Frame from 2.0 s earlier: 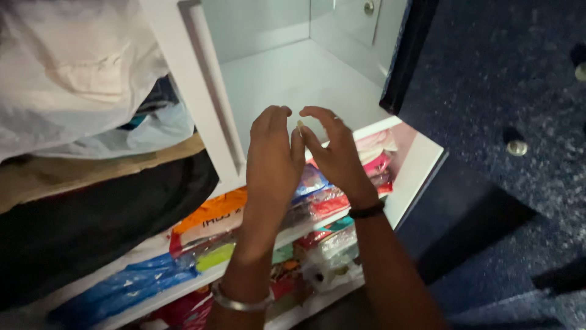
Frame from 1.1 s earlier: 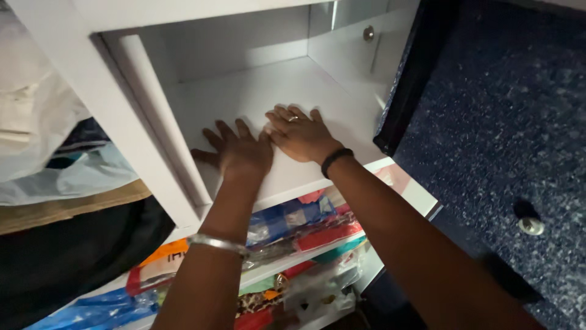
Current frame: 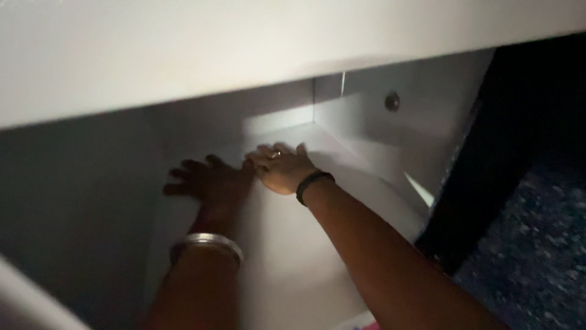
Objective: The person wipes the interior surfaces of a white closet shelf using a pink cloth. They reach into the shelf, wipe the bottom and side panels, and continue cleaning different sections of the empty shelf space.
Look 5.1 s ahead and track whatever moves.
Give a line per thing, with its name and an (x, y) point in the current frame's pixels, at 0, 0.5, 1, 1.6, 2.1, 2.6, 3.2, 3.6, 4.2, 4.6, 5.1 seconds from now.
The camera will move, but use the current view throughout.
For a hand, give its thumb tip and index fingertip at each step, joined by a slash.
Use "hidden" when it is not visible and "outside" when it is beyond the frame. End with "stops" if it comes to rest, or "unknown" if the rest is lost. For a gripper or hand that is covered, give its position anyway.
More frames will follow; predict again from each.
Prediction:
left hand: (245, 161)/(205, 157) (254, 144)/(214, 140) (247, 141)/(228, 135) (281, 137)/(290, 126) (289, 142)/(298, 126) (288, 154)/(293, 131) (281, 194)/(275, 171) (270, 255)/(259, 219) outside/(239, 279) outside/(241, 291) outside
right hand: (257, 176)/(248, 160) (257, 155)/(252, 146) (255, 132)/(261, 121) (289, 139)/(287, 132) (291, 143)/(299, 138) (296, 144)/(303, 130) (299, 190)/(311, 168) (298, 236)/(307, 201) (313, 305)/(313, 258) (325, 302)/(320, 266) outside

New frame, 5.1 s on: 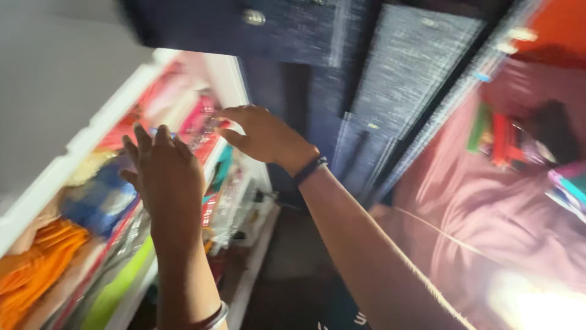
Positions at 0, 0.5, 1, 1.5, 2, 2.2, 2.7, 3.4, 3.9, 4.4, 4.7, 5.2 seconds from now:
pink cloth with heart pattern: hidden outside outside outside outside outside outside outside outside outside (577, 316) (491, 272)
left hand: (178, 141)/(164, 129) (412, 176)/(400, 166) (548, 199)/(532, 184) outside outside outside outside outside outside outside outside (464, 231)/(448, 231)
right hand: (222, 133)/(218, 115) (421, 195)/(420, 186) (536, 206)/(533, 200) outside outside outside outside outside outside outside outside (544, 241)/(540, 224)

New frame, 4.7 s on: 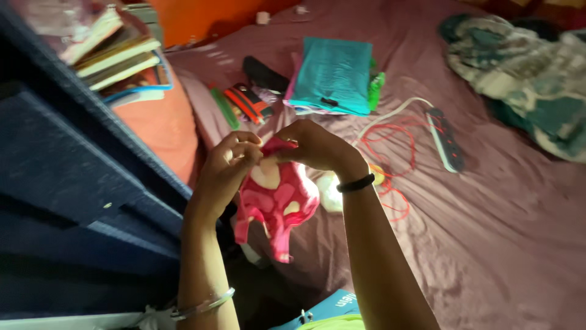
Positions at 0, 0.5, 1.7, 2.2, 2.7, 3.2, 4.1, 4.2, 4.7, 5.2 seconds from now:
pink cloth with heart pattern: (276, 199) (194, 244) outside outside outside outside outside outside outside outside
left hand: (260, 152)/(264, 148) (136, 241)/(143, 245) outside outside outside outside outside outside outside outside
right hand: (279, 163)/(286, 153) (178, 192)/(178, 178) outside outside outside outside outside outside outside outside

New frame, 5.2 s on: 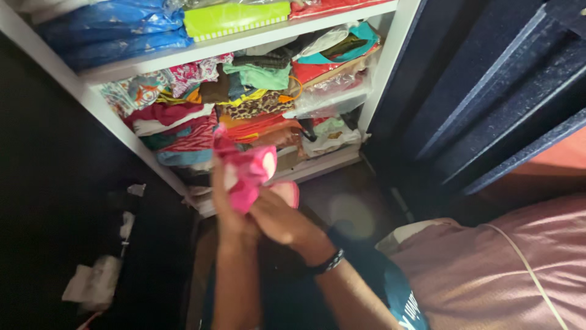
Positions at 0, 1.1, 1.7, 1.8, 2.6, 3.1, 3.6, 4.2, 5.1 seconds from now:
pink cloth with heart pattern: (251, 172) (278, 174) (283, 191) (276, 187) (293, 146) outside outside outside outside
left hand: (217, 168)/(238, 158) (209, 198)/(211, 194) (249, 170)/(260, 167) (247, 173)/(259, 160) (268, 159)/(274, 143) (305, 30)/(299, 25) outside outside outside
right hand: (252, 206)/(240, 197) (315, 158)/(316, 149) (283, 173)/(284, 174) (280, 171)/(271, 170) (309, 135)/(303, 130) outside outside outside outside

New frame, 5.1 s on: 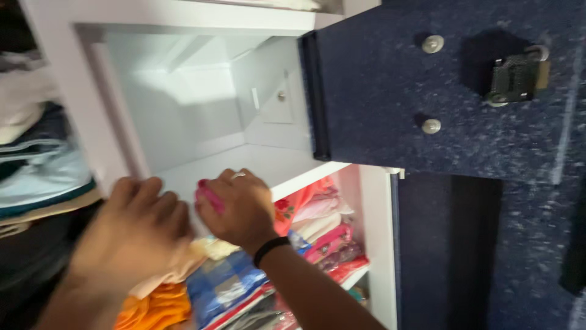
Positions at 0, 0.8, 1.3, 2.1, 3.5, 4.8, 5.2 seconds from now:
pink cloth with heart pattern: (210, 197) (204, 185) (192, 196) (198, 246) (134, 84) outside outside
left hand: (184, 232)/(167, 220) (179, 213)/(162, 211) (175, 196)/(166, 198) (183, 180)/(165, 197) outside outside/(29, 21) outside/(55, 12)
right hand: (199, 191)/(202, 186) (197, 187)/(202, 184) (186, 210)/(187, 193) (194, 198)/(191, 172) (155, 49)/(144, 70) outside outside

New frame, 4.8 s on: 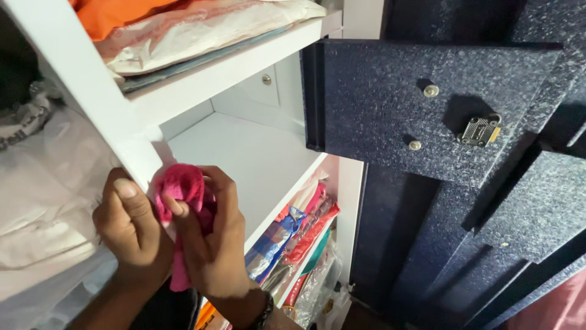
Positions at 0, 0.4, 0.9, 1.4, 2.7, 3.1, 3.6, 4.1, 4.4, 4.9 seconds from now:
pink cloth with heart pattern: (183, 202) (169, 187) (158, 196) (168, 186) (155, 188) (158, 192) (140, 188) (152, 198) (158, 188) (192, 213)
left hand: (129, 183)/(153, 194) (135, 188)/(164, 175) (135, 200)/(158, 174) (141, 194)/(163, 182) (122, 203)/(159, 199) (117, 201)/(153, 195) (103, 206)/(158, 200) (116, 203)/(157, 210) (114, 204)/(157, 207) (139, 202)/(168, 199)
right hand: (174, 199)/(191, 167) (160, 171)/(175, 152) (146, 176)/(164, 154) (142, 177)/(167, 147) (157, 190)/(161, 154) (154, 196)/(157, 156) (133, 192)/(136, 147) (139, 198)/(144, 158) (155, 190)/(158, 155) (187, 219)/(190, 186)

